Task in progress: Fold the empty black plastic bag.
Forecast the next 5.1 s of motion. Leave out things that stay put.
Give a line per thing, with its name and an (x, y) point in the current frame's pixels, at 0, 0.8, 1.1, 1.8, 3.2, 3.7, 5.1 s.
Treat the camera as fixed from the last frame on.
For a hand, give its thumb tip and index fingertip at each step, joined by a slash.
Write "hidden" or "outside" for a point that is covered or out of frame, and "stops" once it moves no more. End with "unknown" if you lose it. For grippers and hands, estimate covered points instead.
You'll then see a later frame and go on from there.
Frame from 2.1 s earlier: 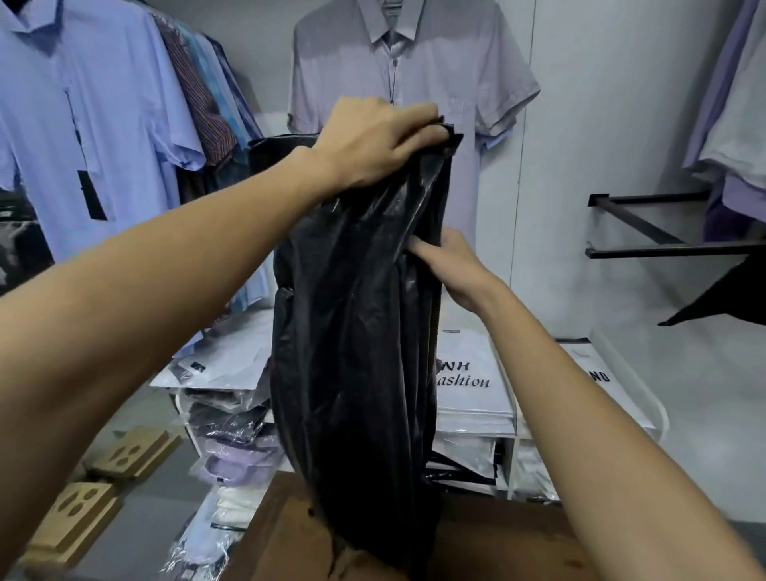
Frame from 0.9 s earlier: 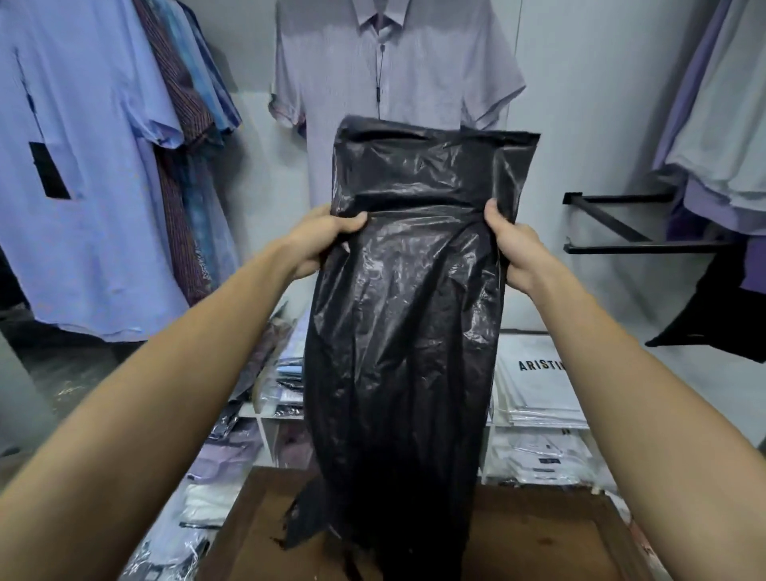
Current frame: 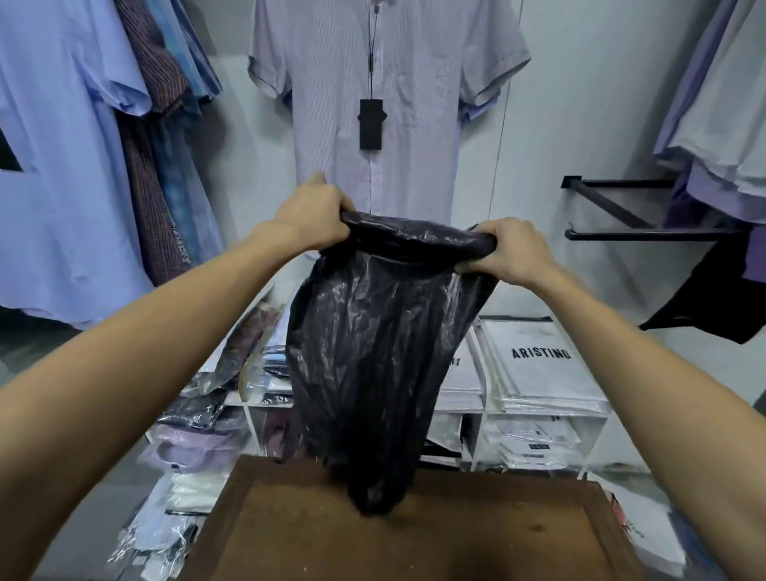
black plastic bag: (373, 347) (358, 435) (368, 452) (380, 492) (392, 521) (382, 570) (378, 562)
left hand: (339, 227)/(357, 220) (320, 341)/(326, 341) (334, 411)/(315, 374) (333, 426)/(341, 388) outside/(338, 514) outside outside/(392, 547)
right hand: (455, 269)/(467, 251) (437, 437)/(433, 390) (431, 399)/(431, 392) (448, 428)/(441, 393) outside/(450, 515) outside (428, 572)/outside

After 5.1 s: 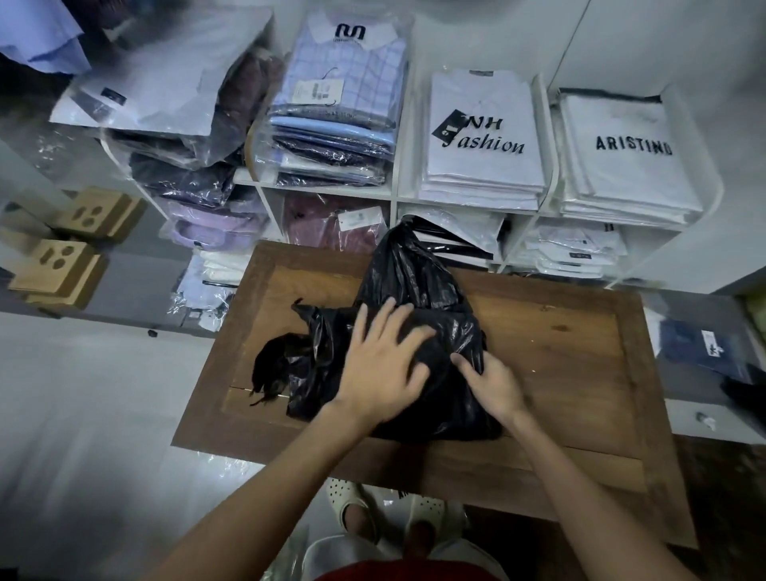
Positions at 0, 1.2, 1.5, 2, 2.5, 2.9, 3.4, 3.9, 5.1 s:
black plastic bag: (407, 341) (397, 351) (413, 333) (418, 351) (425, 354) (379, 344) (346, 336) (382, 338) (404, 341)
left hand: (419, 364)/(424, 332) (375, 354)/(361, 327) (443, 345)/(394, 330) (471, 365)/(427, 321) (424, 329)/(424, 294) (331, 323)/(350, 288) (296, 332)/(317, 319) (430, 329)/(417, 303) (445, 383)/(420, 329)
right hand: (454, 352)/(457, 364) (416, 356)/(435, 337) (438, 364)/(455, 361) (497, 342)/(529, 368) (498, 349)/(510, 347) (448, 343)/(440, 299) (348, 383)/(352, 347) (443, 297)/(428, 302) (381, 282)/(407, 276)

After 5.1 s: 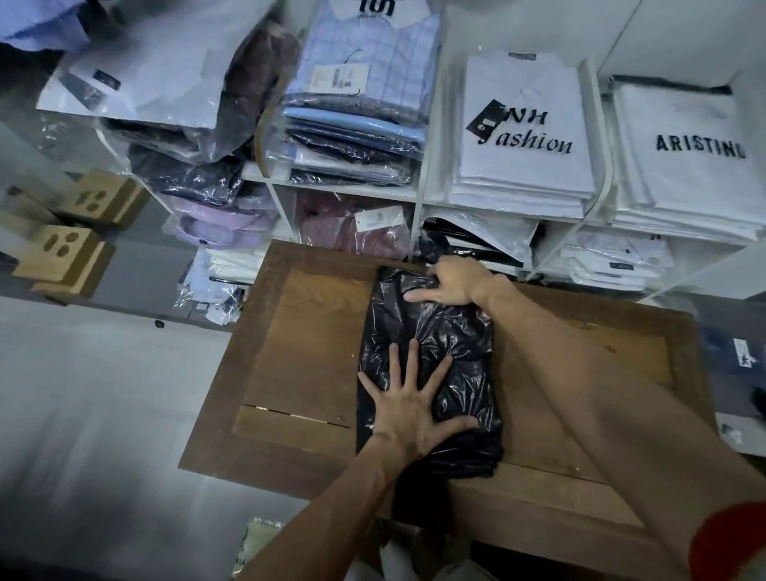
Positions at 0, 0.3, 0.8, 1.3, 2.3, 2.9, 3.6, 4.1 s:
black plastic bag: (429, 365) (427, 368) (431, 364) (425, 367) (436, 380) (453, 337) (451, 369) (455, 373)
left hand: (476, 419)/(447, 353) (474, 417)/(445, 353) (442, 375)/(420, 329) (407, 337)/(374, 301) (395, 405)/(415, 326) (414, 335)/(389, 320) (426, 346)/(419, 291) (431, 336)/(424, 307)
right hand: (404, 298)/(431, 288) (435, 308)/(446, 279) (465, 296)/(459, 295) (482, 299)/(493, 303) (485, 417)/(469, 337) (480, 392)/(487, 326) (489, 368)/(505, 329) (445, 337)/(440, 314)

